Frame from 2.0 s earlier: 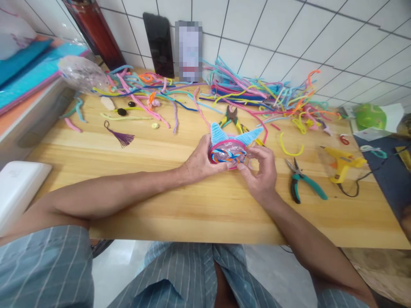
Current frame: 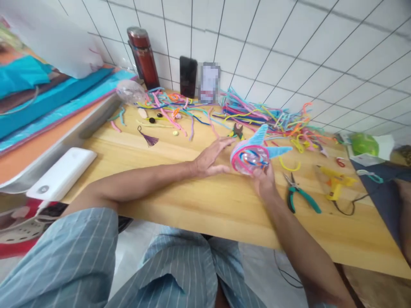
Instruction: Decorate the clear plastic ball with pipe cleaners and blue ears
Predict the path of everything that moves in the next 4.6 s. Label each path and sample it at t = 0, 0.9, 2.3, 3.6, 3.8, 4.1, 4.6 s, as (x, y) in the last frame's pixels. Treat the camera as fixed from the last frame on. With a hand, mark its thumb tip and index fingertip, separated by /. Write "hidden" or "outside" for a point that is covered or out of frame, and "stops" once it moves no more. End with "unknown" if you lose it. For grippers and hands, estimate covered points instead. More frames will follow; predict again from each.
pipe-cleaner-decorated plastic ball with blue ears: (251, 157) (245, 134) (236, 141) stops
left hand: (229, 173)/(235, 144) (221, 149)/(216, 152) (231, 145)/(231, 137) unknown
right hand: (251, 168)/(253, 153) (244, 141)/(247, 134) unknown

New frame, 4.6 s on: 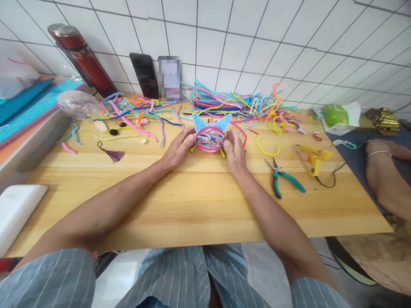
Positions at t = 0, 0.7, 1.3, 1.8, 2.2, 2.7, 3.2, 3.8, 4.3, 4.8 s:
yellow pipe cleaner: (267, 154) (275, 152) (261, 137) (229, 142) (221, 149) (217, 153) (213, 151) (209, 154) (211, 160) (215, 156)
left hand: (193, 135)/(199, 130) (175, 120)/(185, 139) (182, 123)/(188, 139) (209, 143)/(206, 153) (202, 138)/(202, 146) (207, 152)/(205, 159) (211, 155)/(205, 159) (211, 157)/(204, 162) (205, 150)/(201, 163) (208, 147)/(206, 158)
right hand: (224, 140)/(226, 126) (251, 127)/(247, 134) (266, 143)/(266, 144) (230, 143)/(229, 140) (220, 154)/(218, 152) (215, 157)/(213, 156) (210, 155)/(213, 155) (209, 154)/(210, 156) (209, 157)/(209, 158) (215, 151)/(217, 153)

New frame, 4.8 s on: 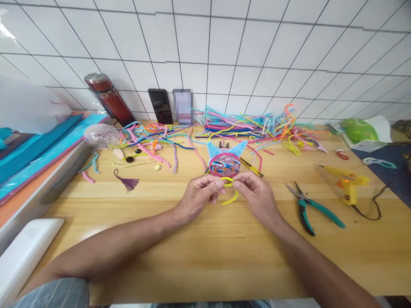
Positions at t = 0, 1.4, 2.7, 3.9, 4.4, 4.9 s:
yellow pipe cleaner: (231, 184) (241, 171) (240, 173) (238, 173) stops
left hand: (226, 181)/(223, 189) (235, 170)/(238, 165) (231, 168)/(234, 167) (228, 166)/(233, 167) stops
right hand: (232, 182)/(234, 182) (245, 168)/(242, 170) (241, 167)/(239, 168) (236, 168)/(238, 168) stops

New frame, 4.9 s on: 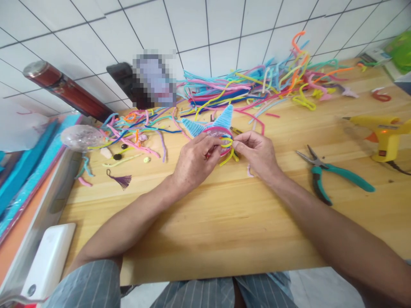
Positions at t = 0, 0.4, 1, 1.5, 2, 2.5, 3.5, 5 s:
yellow pipe cleaner: (230, 148) (230, 148) (230, 148) (231, 146) (230, 148) (230, 149) (251, 186) (248, 186)
left hand: (218, 146)/(224, 146) (220, 147)/(221, 150) (224, 147)/(220, 150) (221, 147)/(220, 150) (221, 145)/(222, 148) (221, 145)/(225, 146) (238, 165)/(231, 172) (253, 186)/(239, 185)
right hand: (230, 142)/(234, 144) (230, 142)/(234, 144) (229, 142)/(232, 144) (234, 140)/(237, 143) (232, 144)/(235, 144) (232, 145)/(237, 145) (234, 162)/(241, 161) (240, 162)/(249, 161)

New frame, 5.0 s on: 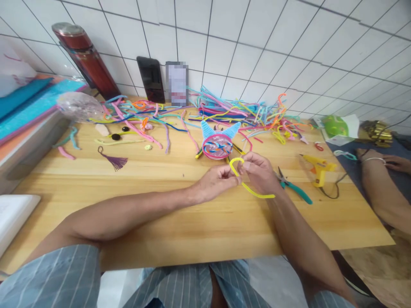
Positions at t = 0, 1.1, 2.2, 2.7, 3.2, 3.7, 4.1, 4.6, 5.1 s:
yellow pipe cleaner: (243, 181) (245, 203) (237, 200) stops
yellow hot glue gun: (320, 166) (324, 167) (263, 157) (260, 157) stops
left hand: (247, 182)/(234, 182) (238, 210)/(234, 202) (216, 156)/(197, 135) (221, 159)/(204, 126) (222, 158)/(210, 137) stops
right hand: (241, 162)/(243, 165) (307, 169)/(319, 174) (253, 163)/(249, 161) (252, 163)/(250, 164) stops

